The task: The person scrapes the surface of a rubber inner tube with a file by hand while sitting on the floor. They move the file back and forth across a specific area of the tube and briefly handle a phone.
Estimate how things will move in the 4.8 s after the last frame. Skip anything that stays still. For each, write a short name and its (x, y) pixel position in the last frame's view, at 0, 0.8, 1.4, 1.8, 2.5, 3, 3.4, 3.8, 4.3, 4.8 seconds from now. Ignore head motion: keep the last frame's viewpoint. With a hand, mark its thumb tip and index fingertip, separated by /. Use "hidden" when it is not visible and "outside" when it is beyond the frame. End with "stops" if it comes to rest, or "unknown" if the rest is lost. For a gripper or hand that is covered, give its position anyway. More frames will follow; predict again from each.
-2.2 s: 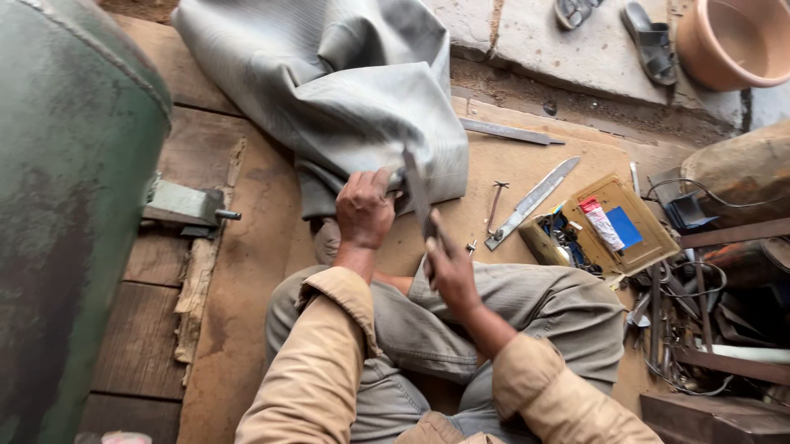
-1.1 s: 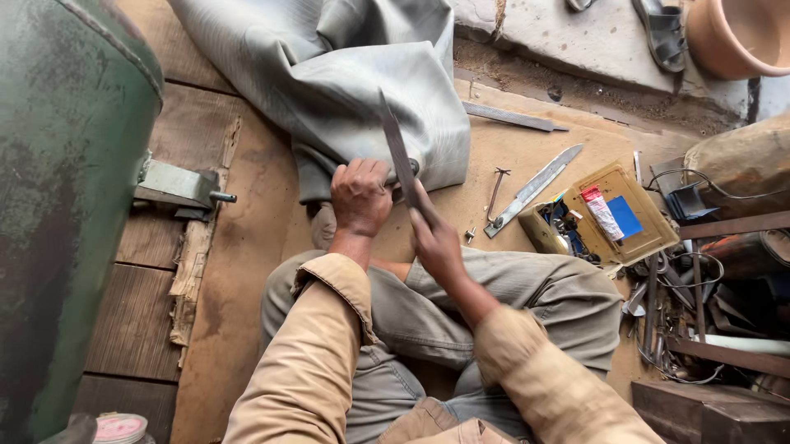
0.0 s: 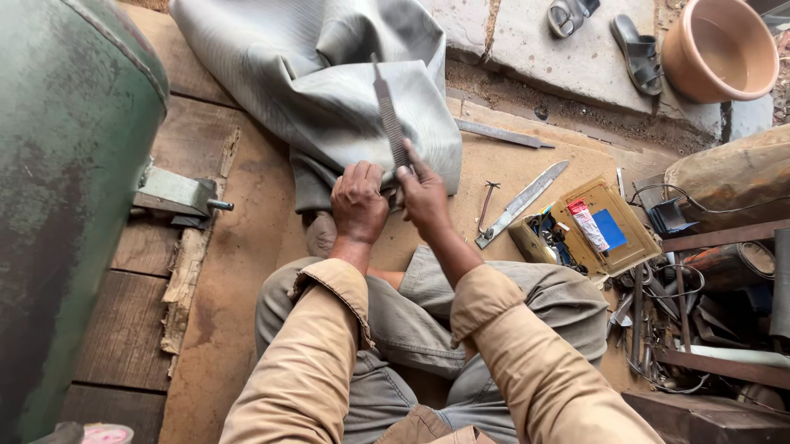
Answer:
metal rasp file: (391, 126) (393, 165) (453, 201) (463, 197) (409, 131) (425, 200) (403, 176) (403, 136) (420, 175) (427, 202)
grey rubber inner tube: (339, 80) (337, 81) (365, 70) (391, 77) (364, 79) (350, 83) stops
left hand: (378, 179)/(380, 175) (369, 184)/(374, 177) (406, 195)/(395, 163) (411, 202)/(409, 164) (395, 189)/(392, 179) (393, 188)/(389, 186) (388, 190)/(389, 187) (389, 186)/(391, 184) (394, 187)/(392, 185) (396, 186)/(392, 187)
right hand: (401, 174)/(405, 146) (402, 212)/(405, 181) (460, 234)/(454, 223) (468, 230)/(460, 224) (427, 185)/(424, 163) (438, 236)/(439, 209) (419, 222)/(421, 194) (418, 185)/(418, 158) (435, 221)/(435, 194) (442, 245)/(442, 217)

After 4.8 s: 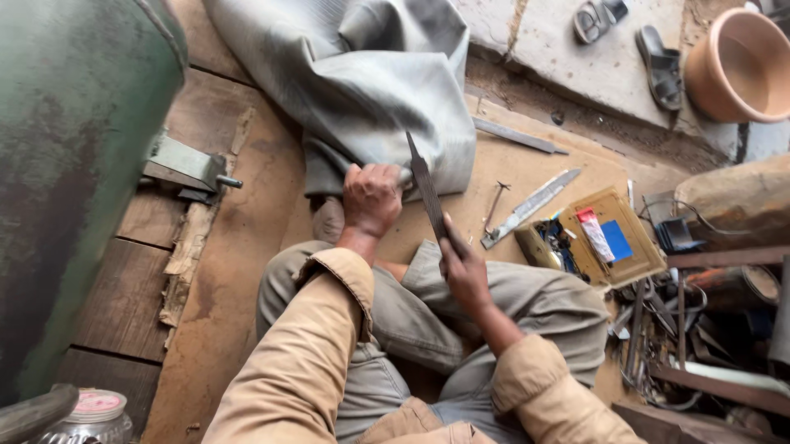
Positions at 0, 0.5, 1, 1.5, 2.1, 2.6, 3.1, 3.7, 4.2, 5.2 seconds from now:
metal rasp file: (430, 197) (414, 176) (400, 121) (412, 119) (421, 142) (426, 175) (424, 179) (410, 142) (402, 119) (459, 170)
grey rubber inner tube: (358, 72) (357, 68) (358, 63) (360, 56) (363, 64) (369, 58) (375, 56) (371, 59) (369, 58) (371, 67)
left hand: (401, 179)/(396, 179) (395, 179)/(393, 180) (391, 177)/(396, 173) (403, 173)/(397, 158) (402, 177)/(398, 173) (405, 175)/(398, 171) (402, 174)/(399, 168) (398, 176)/(398, 157) (395, 176)/(395, 156) (411, 184)/(401, 158)
right hand: (441, 242)/(444, 213) (423, 225)/(428, 198) (412, 176)/(416, 152) (422, 171)/(427, 144) (432, 189)/(436, 163) (440, 223)/(443, 195) (439, 224)/(443, 197) (422, 196)/(430, 168) (414, 170)/(419, 145) (465, 222)/(475, 197)

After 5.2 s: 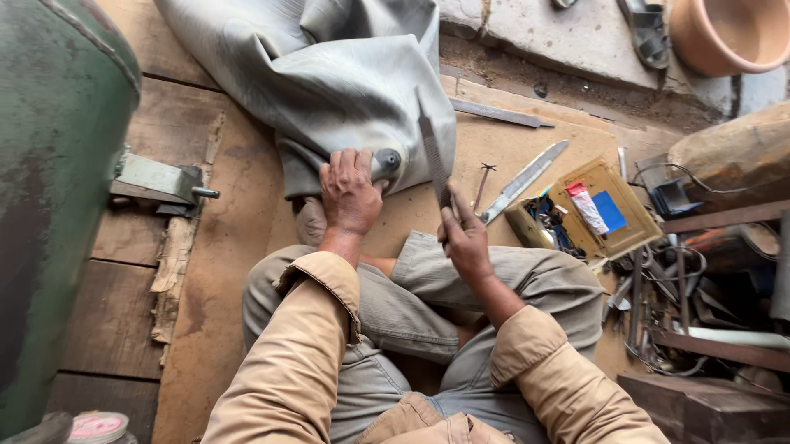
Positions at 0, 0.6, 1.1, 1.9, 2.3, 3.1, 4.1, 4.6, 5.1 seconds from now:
metal rasp file: (434, 160) (442, 134) (436, 128) (417, 152) (380, 109) (383, 147) (389, 122) (422, 177) (412, 170)
grey rubber inner tube: (328, 64) (356, 36) (354, 42) (353, 50) (336, 55) (318, 61) (316, 69) (318, 56) (352, 30)
left hand: (385, 181)/(372, 155) (415, 181)/(365, 111) (394, 178)/(368, 114) (397, 175)/(379, 164) (379, 175)/(371, 173) (376, 179)/(373, 173) (380, 182)/(372, 177) (383, 181)/(372, 160) (390, 175)/(384, 153)
right hand: (445, 213)/(453, 186) (450, 177)/(442, 180) (443, 168)/(437, 169) (429, 195)/(420, 203) (403, 159)/(398, 176) (395, 205)/(397, 197) (406, 171)/(401, 194) (439, 214)/(435, 236) (425, 208)/(423, 227)

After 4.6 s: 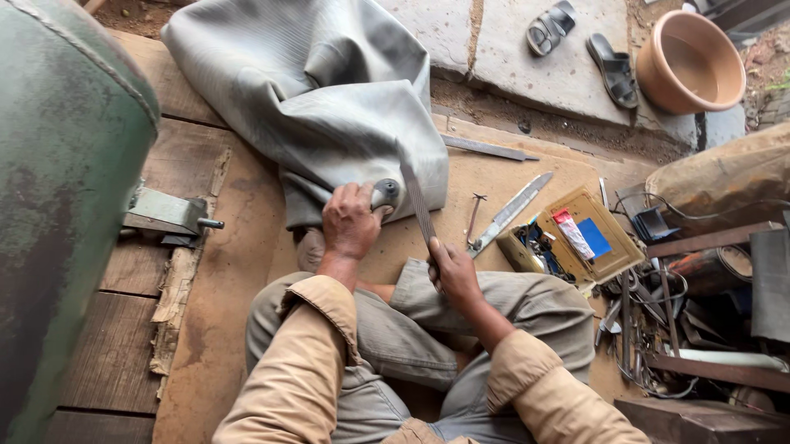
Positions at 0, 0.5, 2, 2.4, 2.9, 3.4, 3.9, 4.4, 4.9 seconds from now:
metal rasp file: (418, 207) (409, 200) (395, 197) (382, 150) (390, 167) (416, 205) (407, 207) (391, 184) (377, 155)
grey rubber inner tube: (323, 99) (354, 76) (326, 90) (336, 102) stops
left hand: (382, 211)/(372, 191) (388, 205)/(383, 185) (376, 204)/(372, 197) (383, 208)/(375, 207) (383, 205)/(375, 201) (381, 205)/(375, 202) (386, 207)/(377, 201) (381, 210)/(377, 204) (383, 201)/(376, 197)
right hand: (435, 242)/(432, 264) (422, 236)/(420, 255) (409, 242)/(411, 215) (400, 197)/(406, 172) (404, 212)/(406, 188) (425, 247)/(427, 223) (421, 250)/(422, 223) (408, 233)/(408, 207) (396, 204)/(399, 180)

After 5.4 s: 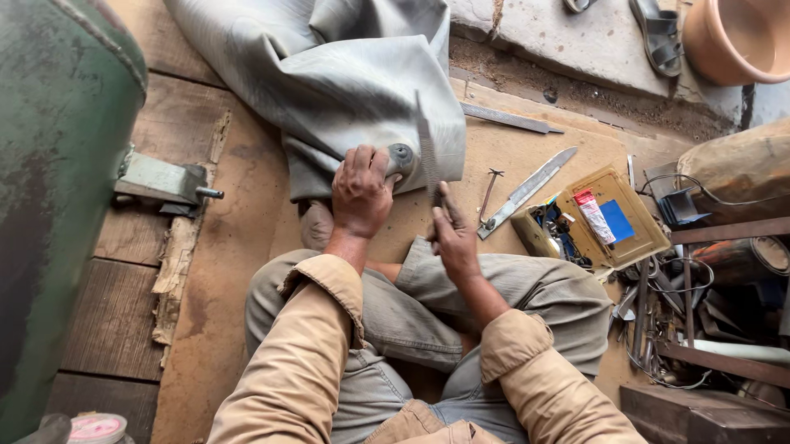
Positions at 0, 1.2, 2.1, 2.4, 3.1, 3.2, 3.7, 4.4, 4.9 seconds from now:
metal rasp file: (430, 160) (408, 177) (404, 124) (409, 177) (416, 185) (417, 165) (411, 187) (409, 168) (407, 177)
grey rubber inner tube: (339, 62) (332, 63) (333, 63) (332, 63) (335, 62) (334, 64) (331, 51) stops
left hand: (397, 177)/(385, 153) (388, 179)/(381, 174) (389, 179)/(384, 174) (391, 181)/(383, 177) (395, 177)/(384, 173) (391, 175)/(382, 172) stops
right hand: (435, 211)/(442, 182) (415, 227)/(418, 199) (415, 177)/(418, 152) (417, 228)/(422, 199) (425, 235)/(428, 208) (427, 218)/(429, 193) (419, 238)/(422, 210) (415, 217)/(421, 191) (413, 229)/(420, 202)

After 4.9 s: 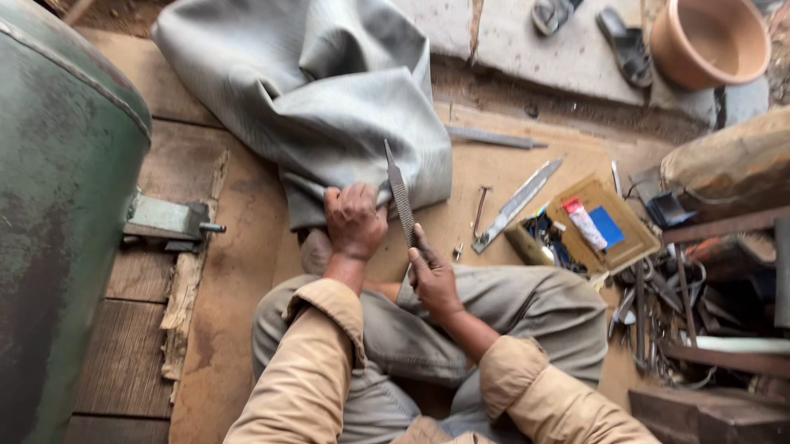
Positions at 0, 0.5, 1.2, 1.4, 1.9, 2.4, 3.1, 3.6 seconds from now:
metal rasp file: (402, 203) (396, 180) (402, 214) (419, 190) (410, 226) (405, 210) (422, 196) (407, 205)
grey rubber inner tube: (323, 92) (328, 98) (332, 99) (333, 100) (329, 100) (328, 104) (337, 109) (349, 112)
left hand: (384, 203)/(376, 197) (385, 207)/(375, 204) (385, 210)/(373, 201) (389, 212)/(371, 197) (379, 214)/(361, 175) (378, 220)/(358, 180) (345, 226)/(316, 193) (363, 210)/(319, 188)
right hand: (412, 252)/(416, 225) (404, 232)/(408, 205) (415, 266)/(416, 238) (427, 235)/(430, 210) (418, 272)/(422, 245) (409, 255)/(416, 222) (429, 198)/(428, 190) (438, 213)/(436, 219)

